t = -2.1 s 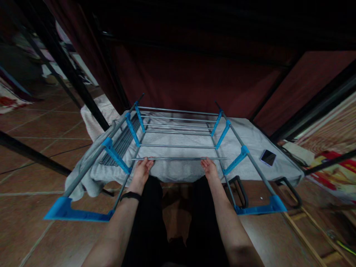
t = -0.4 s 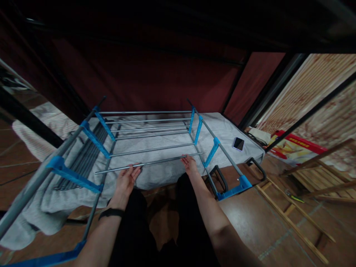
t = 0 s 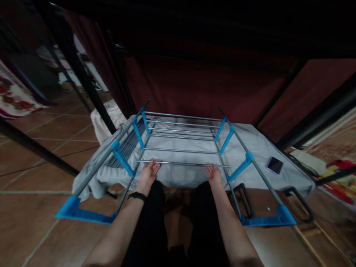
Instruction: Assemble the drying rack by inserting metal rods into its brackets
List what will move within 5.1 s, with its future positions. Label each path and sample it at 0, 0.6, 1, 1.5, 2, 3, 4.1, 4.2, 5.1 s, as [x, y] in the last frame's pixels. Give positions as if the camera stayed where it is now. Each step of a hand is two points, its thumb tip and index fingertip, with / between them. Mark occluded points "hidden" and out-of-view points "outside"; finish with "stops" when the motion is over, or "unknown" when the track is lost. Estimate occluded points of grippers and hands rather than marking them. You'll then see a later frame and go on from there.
silver metal rod: [182, 164] [179, 166] [179, 167] [180, 166] [180, 165] [180, 165] [179, 165] [180, 164] [192, 110]
left hand: [154, 161]/[154, 161] [144, 162]/[138, 161] [147, 162]/[140, 161] [149, 162]/[145, 162] [153, 162]/[151, 162] [157, 162]/[153, 163] [159, 161]/[156, 162] [161, 161]/[157, 161] [186, 137]/[185, 124]
right hand: [213, 165]/[214, 165] [218, 169]/[220, 170] [217, 168]/[220, 169] [217, 168]/[222, 169] [217, 164]/[218, 167] [214, 168]/[215, 167] [212, 166]/[214, 166] [212, 167]/[213, 166] [206, 162]/[205, 163]

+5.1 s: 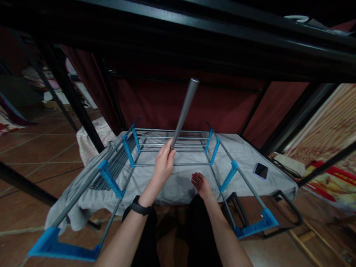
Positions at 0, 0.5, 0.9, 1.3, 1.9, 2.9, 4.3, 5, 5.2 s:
silver metal rod: [179, 128] [171, 167] [169, 175] [170, 178] [173, 176] stops
left hand: [175, 151]/[174, 140] [176, 169]/[185, 160] [175, 179]/[182, 173] [173, 180]/[179, 174] [153, 178]/[156, 179] [157, 179]/[161, 179] [149, 178]/[150, 177] stops
right hand: [198, 174]/[197, 175] [198, 175]/[197, 174] [196, 177]/[196, 172] [197, 174]/[197, 174] [206, 173]/[206, 174] [208, 166]/[208, 165] stops

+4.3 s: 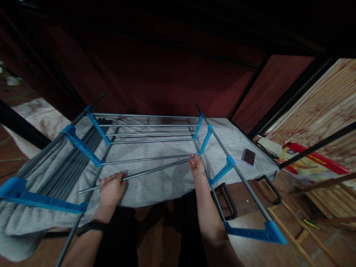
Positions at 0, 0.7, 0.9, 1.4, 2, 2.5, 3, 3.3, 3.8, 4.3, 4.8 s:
left hand: [123, 181]/[125, 178] [124, 182]/[127, 179] [126, 182]/[128, 179] [126, 183]/[128, 180] [134, 181]/[132, 180] [132, 179]/[131, 179] [127, 179]/[127, 179] [129, 179]/[129, 180] [120, 178]/[119, 177] [117, 179]/[116, 178] [117, 179]/[116, 177]
right hand: [195, 156]/[196, 157] [194, 156]/[196, 158] [194, 157]/[196, 157] [195, 159]/[198, 159] [203, 159]/[202, 160] [211, 162]/[205, 164] [210, 160]/[205, 165] [212, 160]/[205, 165] [212, 159]/[205, 164] [211, 161]/[205, 164] [211, 162]/[206, 163]

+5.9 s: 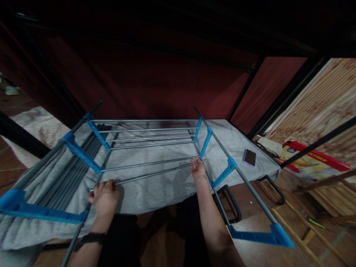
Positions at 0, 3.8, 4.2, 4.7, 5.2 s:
silver metal rod: [157, 173] [154, 162] stops
left hand: [116, 185]/[115, 183] [113, 172]/[112, 172] [112, 172]/[114, 172] [120, 169]/[117, 168] [119, 169]/[117, 170]
right hand: [197, 160]/[197, 160] [190, 152]/[190, 153] stops

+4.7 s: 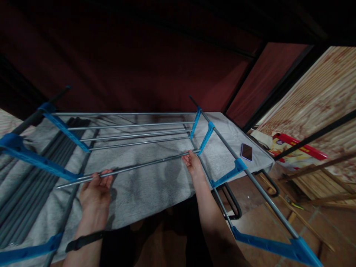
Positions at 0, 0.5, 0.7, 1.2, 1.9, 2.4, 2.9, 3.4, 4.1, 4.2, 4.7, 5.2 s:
left hand: [102, 176]/[98, 176] [101, 176]/[98, 178] [100, 176]/[98, 178] [109, 174]/[105, 175] [108, 174]/[107, 174] [111, 174]/[110, 174] [112, 170]/[111, 175] [116, 171]/[116, 172] [109, 167]/[107, 166] [108, 166]/[107, 165] stops
right hand: [189, 150]/[189, 153] [189, 150]/[189, 153] [187, 152]/[188, 152] [187, 151]/[188, 152] [186, 153]/[187, 152] [187, 153]/[187, 153] [184, 154]/[185, 154] stops

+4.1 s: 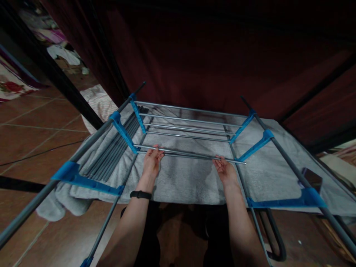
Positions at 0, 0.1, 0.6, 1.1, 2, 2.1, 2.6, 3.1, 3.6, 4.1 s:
left hand: [159, 148]/[157, 147] [158, 147]/[157, 146] [157, 147]/[156, 146] [157, 147]/[156, 146] [156, 147]/[156, 145] [156, 147]/[156, 144] [157, 147]/[157, 144] [155, 149]/[151, 150] stops
right hand: [220, 160]/[222, 157] [220, 160]/[221, 157] [220, 159]/[221, 157] [220, 157]/[222, 156] [222, 157]/[224, 154] [222, 156]/[224, 153] [222, 154]/[224, 153] [219, 154]/[221, 155] stops

